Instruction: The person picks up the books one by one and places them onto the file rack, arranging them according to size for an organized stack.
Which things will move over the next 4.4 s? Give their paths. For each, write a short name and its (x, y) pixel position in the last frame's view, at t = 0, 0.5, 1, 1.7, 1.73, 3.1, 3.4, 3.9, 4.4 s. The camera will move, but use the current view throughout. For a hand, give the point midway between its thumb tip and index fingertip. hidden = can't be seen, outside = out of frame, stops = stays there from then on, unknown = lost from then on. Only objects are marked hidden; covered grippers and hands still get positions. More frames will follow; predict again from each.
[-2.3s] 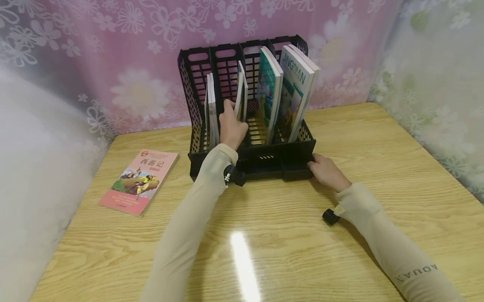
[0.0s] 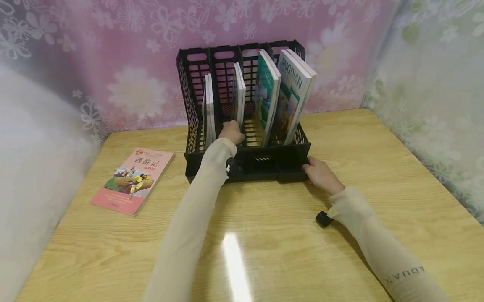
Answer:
small blue-covered book: (237, 96) (231, 105) stops
pink illustrated book: (134, 180) (134, 180) (134, 180) (134, 180) (134, 180) (129, 177) (130, 177) (129, 177) (124, 168)
left hand: (245, 137) (255, 136) (193, 151) (165, 169) (164, 171) (164, 170) (163, 168) (151, 164) (142, 163)

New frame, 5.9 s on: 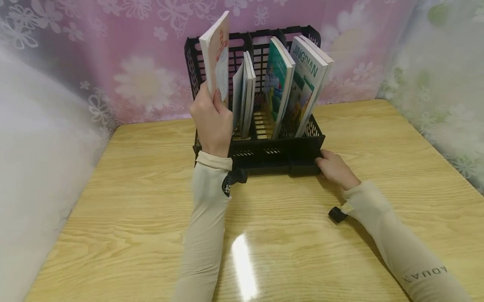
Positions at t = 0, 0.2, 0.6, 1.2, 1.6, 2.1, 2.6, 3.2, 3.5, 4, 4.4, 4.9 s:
pink illustrated book: (217, 64) (230, 72) (231, 78) (241, 74) (240, 77) (246, 77) (247, 80) (246, 84) stops
left hand: (224, 88) (230, 90) (234, 90) (247, 87) (247, 92) (253, 91) (256, 94) (257, 108) (252, 115) (252, 117) (252, 119) (250, 114)

